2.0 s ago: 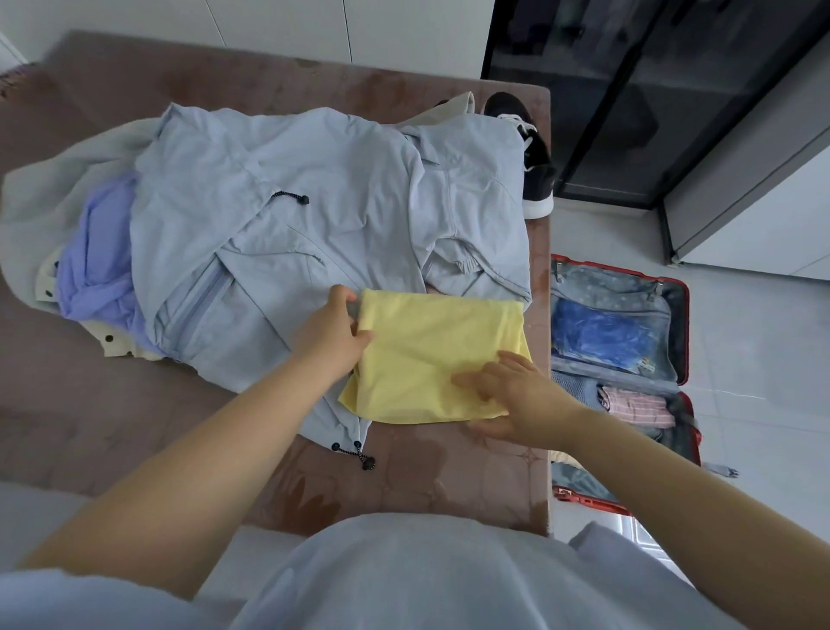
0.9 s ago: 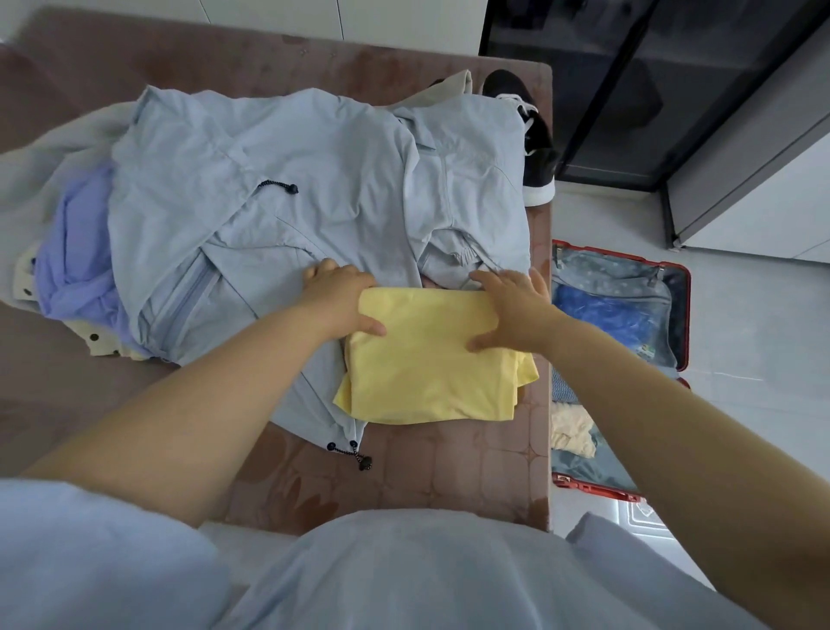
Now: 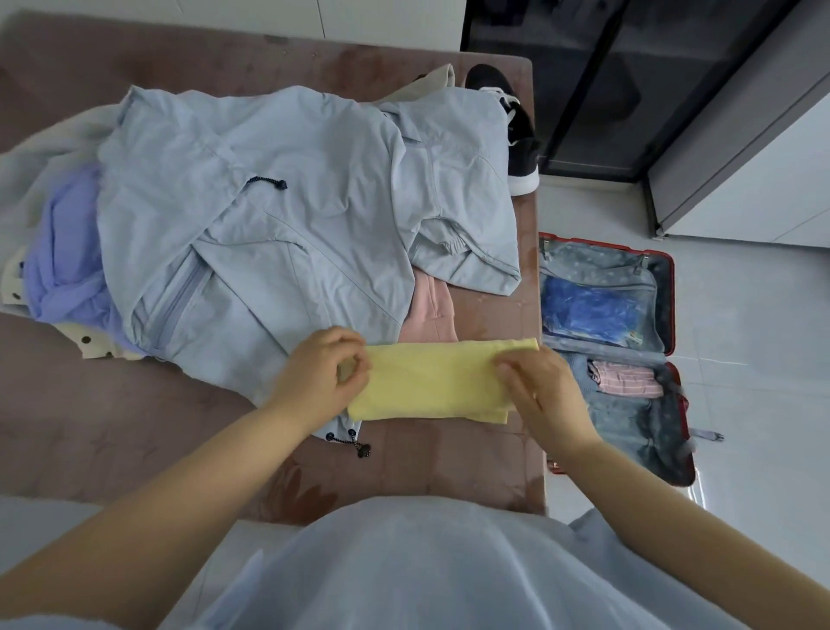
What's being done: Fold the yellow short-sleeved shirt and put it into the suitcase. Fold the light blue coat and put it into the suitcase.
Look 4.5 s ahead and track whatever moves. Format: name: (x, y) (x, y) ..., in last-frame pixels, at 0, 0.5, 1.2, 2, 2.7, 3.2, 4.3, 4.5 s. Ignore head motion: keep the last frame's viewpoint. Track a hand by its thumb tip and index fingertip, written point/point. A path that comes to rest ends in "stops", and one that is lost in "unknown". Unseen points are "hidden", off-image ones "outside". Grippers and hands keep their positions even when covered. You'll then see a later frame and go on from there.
yellow short-sleeved shirt: (437, 379) (447, 387) (756, 452) (653, 382) (634, 379) stops
left hand: (373, 364)/(372, 358) (413, 387)/(382, 361) (714, 421)/(680, 407) (628, 384)/(617, 371) (644, 390)/(635, 370) (670, 409)/(650, 366) (302, 220)/(280, 164) (248, 171)/(219, 112)
right hand: (500, 370)/(490, 358) (486, 392)/(515, 362) (808, 476)/(792, 452) (676, 385)/(678, 383) (665, 400)/(662, 376) (683, 395)/(668, 350) (428, 256)/(418, 219) (387, 199)/(396, 158)

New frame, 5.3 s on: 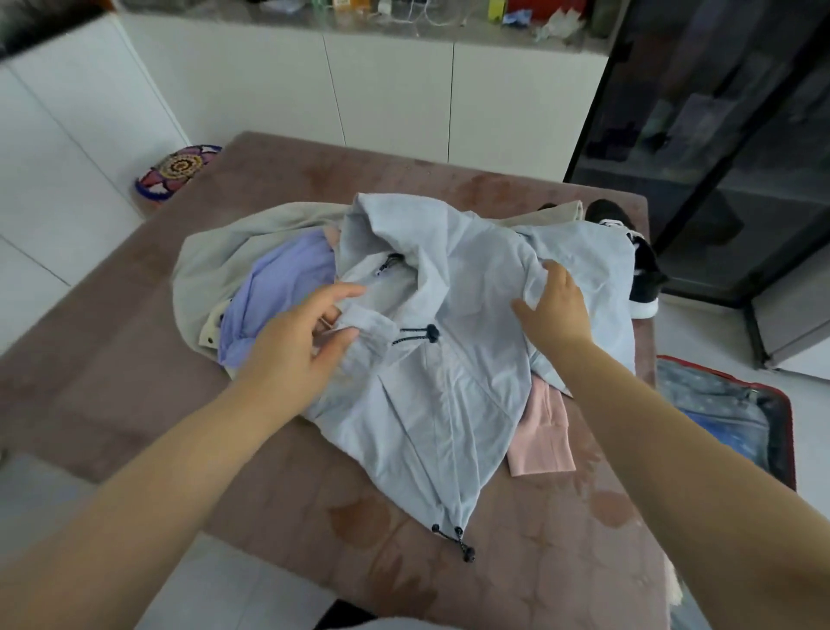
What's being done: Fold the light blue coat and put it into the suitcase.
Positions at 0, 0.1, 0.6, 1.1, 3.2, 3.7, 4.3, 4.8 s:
light blue coat: (447, 338) (438, 330) (443, 340) (465, 361) (417, 267) (429, 379) (405, 398) (413, 416)
left hand: (360, 325)/(367, 288) (305, 329)/(308, 294) (339, 279)/(348, 255) (448, 244)/(451, 229) (289, 52)/(288, 30) (226, 409)/(235, 376) (337, 267)/(346, 245) (346, 409)/(365, 401)
right hand: (516, 301)/(543, 266) (520, 298)/(538, 266) (528, 413)/(519, 362) (562, 406)/(568, 384) (669, 188)/(695, 169) (496, 522)/(490, 514) (438, 470)/(465, 480) (442, 350)/(450, 341)

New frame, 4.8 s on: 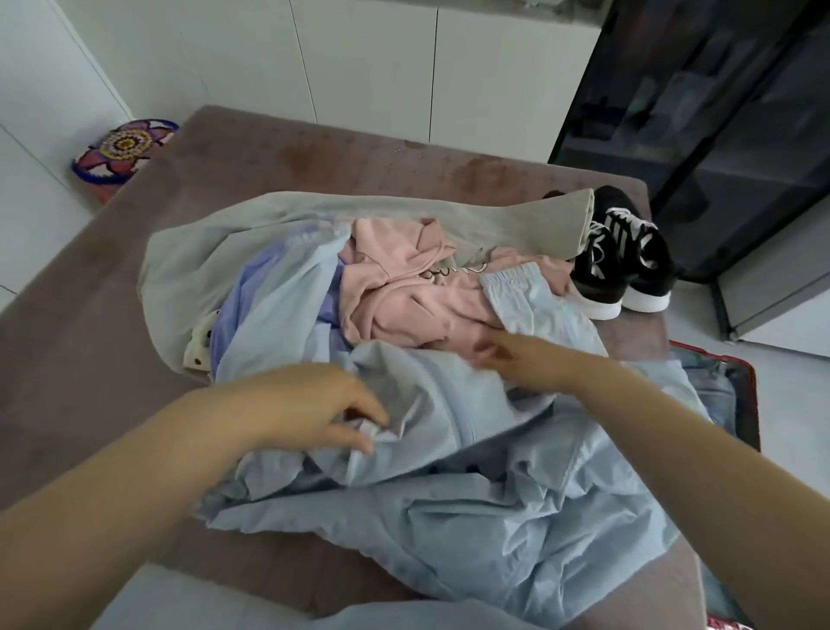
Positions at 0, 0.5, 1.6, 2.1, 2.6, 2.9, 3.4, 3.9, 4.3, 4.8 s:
light blue coat: (441, 435) (429, 486) (434, 417) (443, 377) (439, 390) (446, 405) (430, 393) (433, 380) (430, 376) (465, 372)
left hand: (381, 444)/(396, 431) (373, 404)/(358, 390) (359, 231)/(363, 223) (347, 167)/(339, 172) (449, 323)/(452, 308) (446, 501)/(445, 490) (321, 435)/(320, 409) (514, 438)/(528, 384) (496, 414)/(505, 367) (638, 374)/(630, 307)
right hand: (468, 361)/(470, 348) (451, 444)/(462, 426) (540, 303)/(569, 292) (655, 173)/(644, 190) (572, 458)/(563, 400) (603, 441)/(597, 419) (495, 371)/(495, 345) (592, 396)/(595, 367) (706, 368)/(704, 390) outside/(826, 359)

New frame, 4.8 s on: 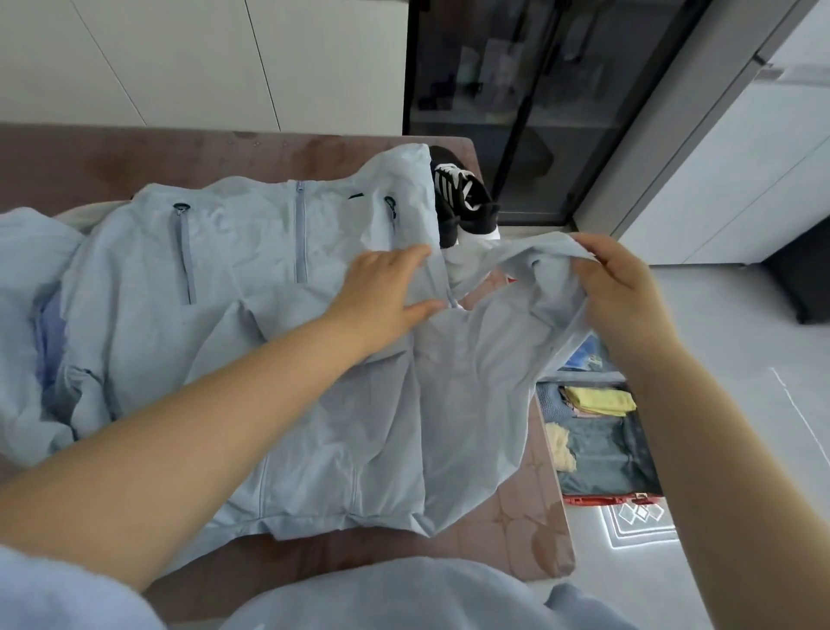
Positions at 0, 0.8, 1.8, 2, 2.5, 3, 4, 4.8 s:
light blue coat: (285, 331) (318, 350) (305, 369) (314, 369) (307, 368) (291, 365) (296, 379) (292, 375)
left hand: (443, 294)/(428, 240) (320, 162)/(334, 171) (179, 398)/(153, 361) (173, 406)/(166, 382) (1, 352)/outside (5, 328)/outside (126, 527)/(136, 485) (119, 385)/(88, 413)
right hand: (575, 257)/(550, 241) (504, 353)/(487, 314) (488, 359)/(509, 377) (488, 376)/(535, 356) (307, 413)/(321, 369) (295, 381)/(290, 339) (391, 360)/(368, 304) (505, 335)/(492, 340)

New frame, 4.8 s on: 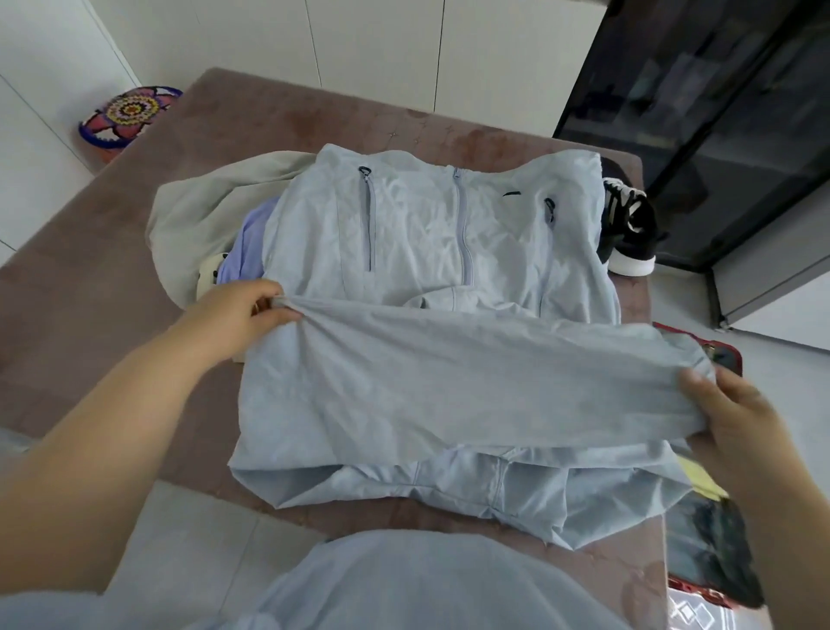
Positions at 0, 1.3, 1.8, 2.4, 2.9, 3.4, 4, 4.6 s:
light blue coat: (447, 344) (447, 346) (442, 342) (457, 247) (458, 240) (468, 239) (472, 377) (468, 349)
left hand: (299, 309)/(274, 324) (261, 471)/(297, 428) unknown
right hand: (682, 371)/(659, 371) (568, 522)/(524, 446) (583, 473)/(567, 494) (613, 162)/(621, 162) (601, 320)/(653, 310) (654, 311)/(652, 324) (619, 476)/(669, 430) (654, 300)/(661, 321)

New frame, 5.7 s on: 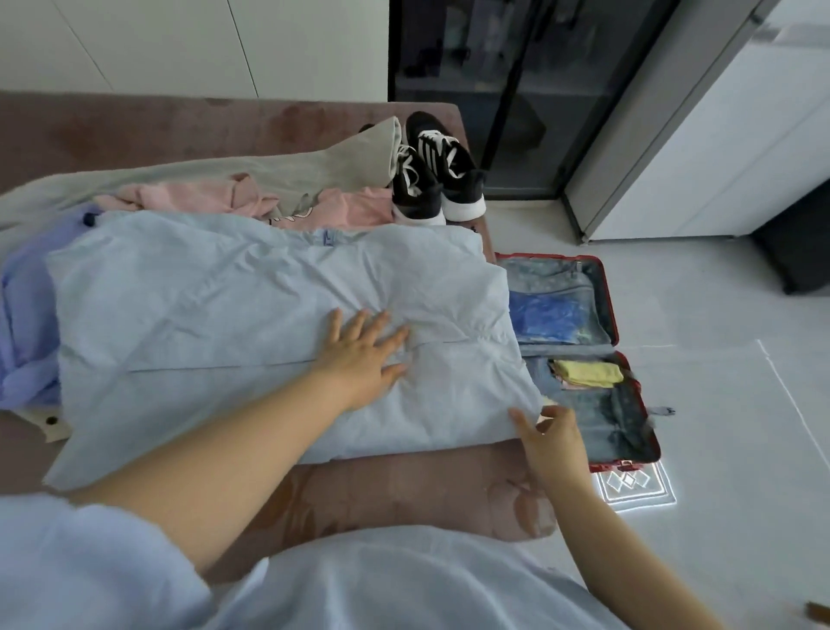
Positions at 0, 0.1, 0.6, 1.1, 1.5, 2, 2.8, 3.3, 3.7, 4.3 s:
light blue coat: (285, 331) (288, 337) (277, 342) (239, 330) (222, 351) (202, 362) (193, 366) (194, 355) (172, 340) (193, 348)
left hand: (407, 357)/(407, 316) (418, 356)/(412, 316) (488, 374)/(486, 324) (287, 332)/(274, 354) (221, 383)/(221, 396) (205, 411)/(216, 364) (125, 464)/(113, 433) (108, 461)/(94, 450) (137, 403)/(149, 339) (173, 408)/(192, 357)
right hand: (511, 410)/(536, 414) (511, 413)/(528, 427) (477, 347)/(487, 317) (413, 271)/(363, 182) (314, 245)/(248, 239) (284, 272)/(218, 283) (135, 237)/(126, 237) (179, 306)/(203, 240) (205, 463)/(217, 353) (303, 467)/(235, 437)

